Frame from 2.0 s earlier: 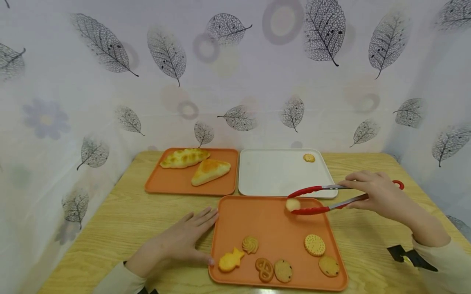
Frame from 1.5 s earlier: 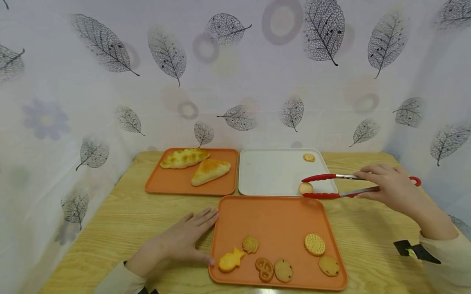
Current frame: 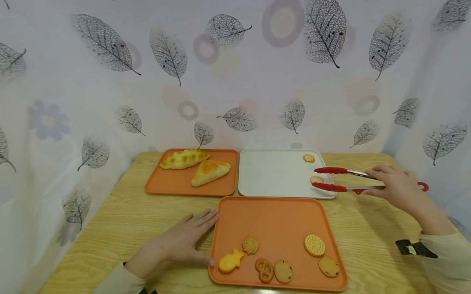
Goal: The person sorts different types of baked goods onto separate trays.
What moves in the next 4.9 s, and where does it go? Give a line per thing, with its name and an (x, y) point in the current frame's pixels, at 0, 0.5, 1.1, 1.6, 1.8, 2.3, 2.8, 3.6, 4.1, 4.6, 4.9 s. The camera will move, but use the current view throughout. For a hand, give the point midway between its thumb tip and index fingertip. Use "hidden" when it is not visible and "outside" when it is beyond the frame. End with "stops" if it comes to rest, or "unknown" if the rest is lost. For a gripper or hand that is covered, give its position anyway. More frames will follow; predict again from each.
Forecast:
red-tipped metal tongs: (362, 180) (363, 188) (360, 215) (360, 231) (357, 228) (356, 221) (354, 217) (349, 189) (342, 173) (334, 163) (329, 159)
round embossed golden biscuit: (315, 245) (315, 245) (315, 245) (315, 245) (314, 245) (310, 234) (307, 228) (298, 189) (296, 171) (294, 163) (292, 160)
right hand: (365, 185) (368, 193) (369, 215) (366, 230) (363, 228) (360, 222) (359, 218) (354, 192) (345, 175) (336, 166) (331, 162)

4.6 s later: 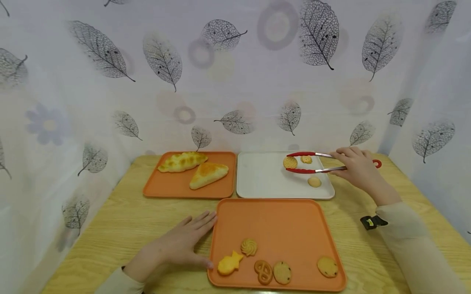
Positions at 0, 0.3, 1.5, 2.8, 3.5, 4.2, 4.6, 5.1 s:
red-tipped metal tongs: (330, 163) (325, 159) (321, 156) (370, 219) (384, 254) (388, 254) (390, 258) (384, 239)
chocolate chip cookie: (327, 266) (327, 266) (327, 266) (327, 266) (327, 266) (333, 266) (332, 268) (326, 247)
right hand: (331, 165) (327, 162) (324, 157) (374, 224) (389, 258) (394, 259) (396, 260) (390, 242)

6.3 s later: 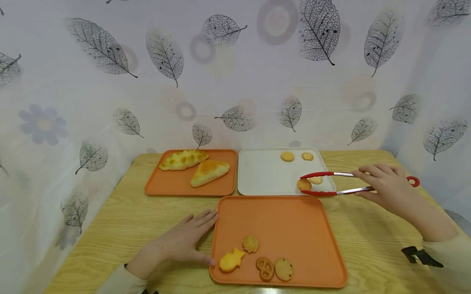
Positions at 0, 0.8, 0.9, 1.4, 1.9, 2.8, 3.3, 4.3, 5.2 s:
red-tipped metal tongs: (353, 183) (338, 176) (338, 176) (337, 178) (328, 206) (330, 241) (332, 242) (335, 213) (322, 175)
chocolate chip cookie: (304, 185) (296, 179) stops
chocolate chip cookie: (284, 269) (284, 269) (284, 269) (284, 269) (284, 269) (284, 269) (287, 272) (287, 229) (276, 180)
right hand: (356, 185) (339, 178) (340, 178) (337, 181) (332, 207) (334, 243) (336, 243) (339, 215) (324, 178)

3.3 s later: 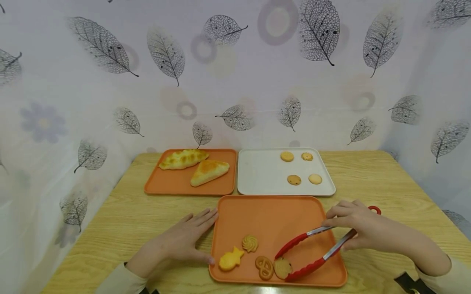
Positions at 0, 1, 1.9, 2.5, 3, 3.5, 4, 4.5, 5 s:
red-tipped metal tongs: (327, 240) (330, 212) (320, 175) (306, 161) (304, 153) (302, 150) (301, 150) (303, 152) (302, 164)
chocolate chip cookie: (283, 269) (284, 227) (273, 178) (267, 165) (268, 157) (266, 152) stops
right hand: (331, 242) (335, 214) (321, 177) (309, 161) (305, 155) (302, 152) (301, 151) (304, 154) (305, 167)

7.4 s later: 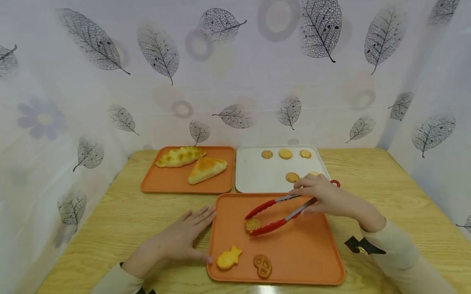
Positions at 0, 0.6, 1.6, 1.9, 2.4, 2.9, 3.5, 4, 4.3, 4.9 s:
red-tipped metal tongs: (289, 207) (307, 183) (310, 176) (310, 177) (309, 181) (294, 200) (280, 231) (273, 238) (273, 239) (277, 235)
swirl butter cookie: (252, 225) (266, 192) (272, 180) stops
yellow fish-shaped cookie: (228, 258) (228, 258) (228, 258) (228, 258) (228, 258) (228, 258) (228, 258) (228, 258) (232, 260) (239, 253)
right hand: (295, 207) (310, 185) (311, 179) (312, 180) (311, 184) (296, 201) (286, 228) (279, 237) (279, 239) (283, 233)

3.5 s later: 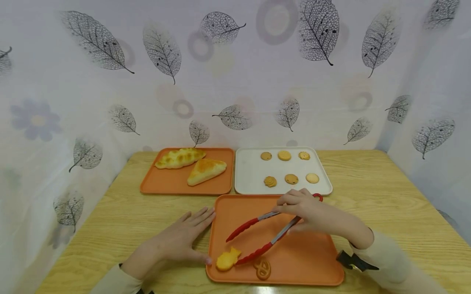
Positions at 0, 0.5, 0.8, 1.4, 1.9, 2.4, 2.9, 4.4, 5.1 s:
red-tipped metal tongs: (273, 228) (266, 234) (266, 235) (270, 231) (281, 212) (291, 196) (296, 176) (279, 151) (280, 150)
yellow fish-shaped cookie: (227, 259) (227, 259) (228, 258) (234, 251) (243, 228) (252, 205) (257, 179) (250, 153) (248, 152)
right hand: (279, 225) (272, 233) (271, 235) (277, 230) (285, 212) (291, 195) (296, 177) (280, 153) (282, 152)

